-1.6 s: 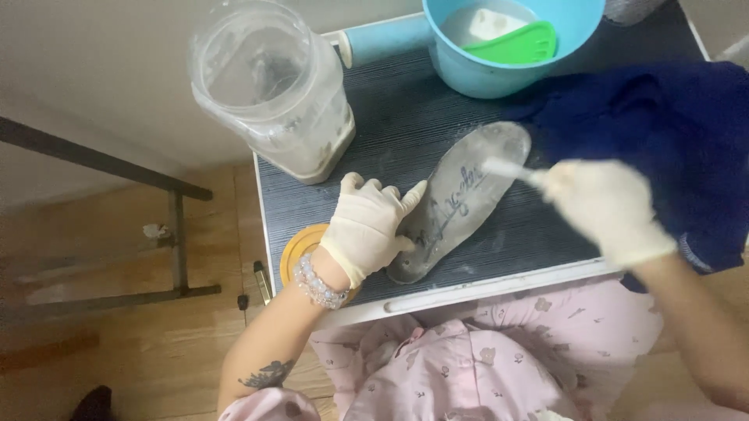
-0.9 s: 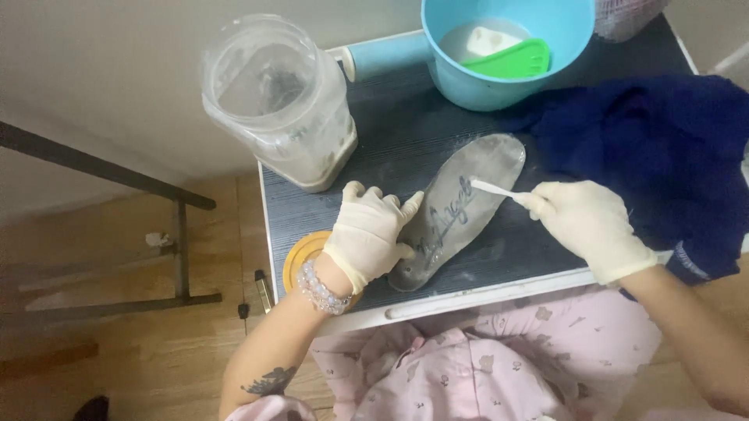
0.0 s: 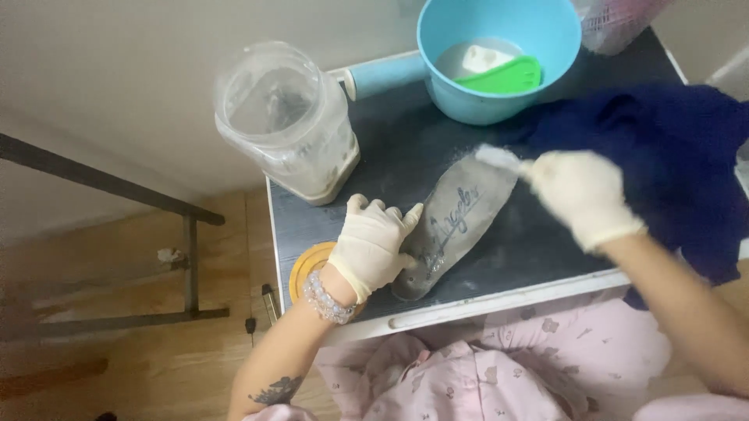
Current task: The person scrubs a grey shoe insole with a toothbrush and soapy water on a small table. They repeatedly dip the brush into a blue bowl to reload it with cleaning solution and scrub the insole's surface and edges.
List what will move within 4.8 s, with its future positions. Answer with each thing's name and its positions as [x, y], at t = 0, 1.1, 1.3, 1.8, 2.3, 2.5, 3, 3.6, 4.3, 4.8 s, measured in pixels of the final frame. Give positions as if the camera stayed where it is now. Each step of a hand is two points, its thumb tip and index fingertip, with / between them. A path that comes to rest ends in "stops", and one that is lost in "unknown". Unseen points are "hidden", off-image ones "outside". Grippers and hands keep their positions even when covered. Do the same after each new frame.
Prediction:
white toothbrush: [528, 170] [523, 203] [532, 202] [532, 210] [553, 190] [536, 203] [498, 195] [500, 203] stops
navy blue cloth: [650, 167] [650, 167] [650, 167] [650, 167] [650, 167] [650, 167] [650, 167] [667, 167] [677, 166] [691, 177]
right hand: [505, 177]/[543, 204] [522, 193]/[548, 222] [538, 197]/[556, 220] [531, 214]/[550, 237] [547, 204]/[564, 229] [537, 205]/[562, 228] [517, 206]/[505, 177] [640, 184]/[638, 135] [656, 172]/[644, 146] unknown

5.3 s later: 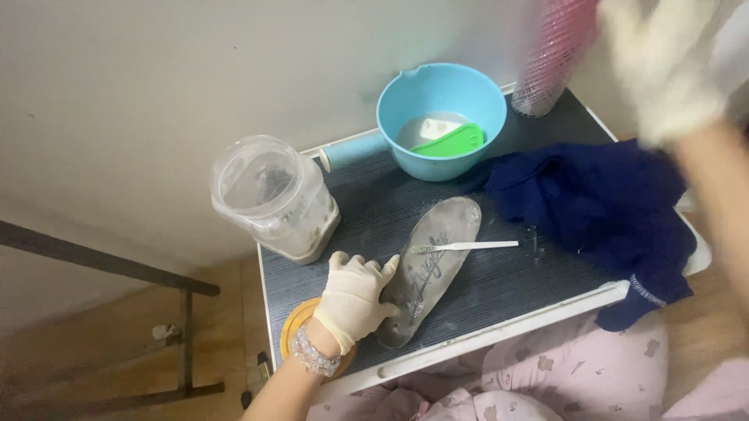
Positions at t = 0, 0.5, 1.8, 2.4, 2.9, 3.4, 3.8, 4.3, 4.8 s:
white toothbrush: [465, 246] [465, 246] [473, 254] [483, 274] [507, 249] [497, 255] [503, 252] stops
navy blue cloth: [599, 210] [613, 203] [595, 208] stops
left hand: [392, 309]/[393, 257] [398, 311]/[397, 256] [396, 319]/[394, 267] [407, 321]/[403, 266] stops
right hand: outside [565, 206]/[546, 187] [489, 264]/[481, 257] [490, 282]/[475, 269] [503, 252]/[511, 253] [497, 256]/[509, 261] [503, 254]/[516, 260] [504, 248]/[531, 257] [504, 247]/[528, 258]

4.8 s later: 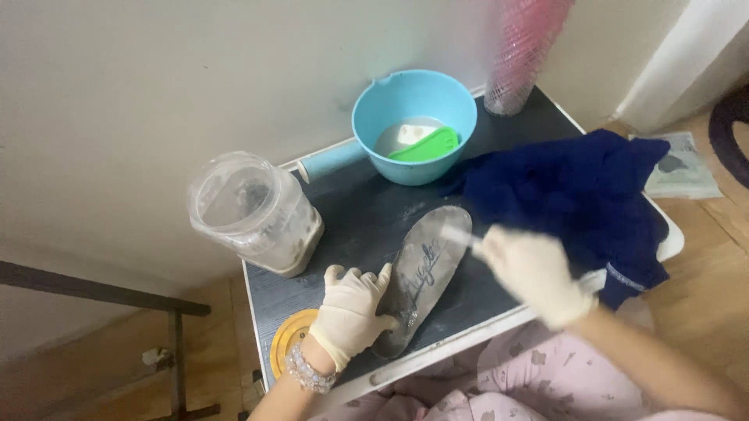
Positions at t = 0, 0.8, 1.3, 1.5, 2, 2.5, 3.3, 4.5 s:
white toothbrush: [482, 244] [474, 263] [476, 267] [491, 241] [487, 232] [473, 278] [479, 257] [484, 274]
right hand: [478, 244]/[502, 253] [473, 266]/[497, 271] [476, 271]/[496, 274] [488, 243]/[513, 247] [490, 234]/[507, 240] [470, 278]/[495, 282] [480, 260]/[496, 257] [481, 276]/[508, 278]

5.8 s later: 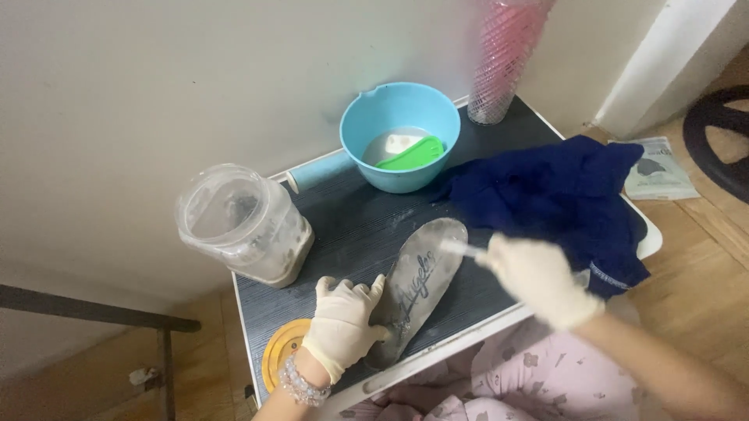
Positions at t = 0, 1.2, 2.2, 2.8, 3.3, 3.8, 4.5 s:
white toothbrush: [482, 255] [468, 289] [474, 282] [487, 255] [476, 275] [482, 266] [488, 262]
left hand: [385, 331]/[378, 276] [384, 339]/[399, 294] stops
right hand: [481, 254]/[506, 260] [469, 294]/[491, 293] [474, 285]/[498, 288] [486, 254]/[507, 264] [476, 274]/[493, 289] [485, 270]/[493, 268] [491, 266]/[495, 265]

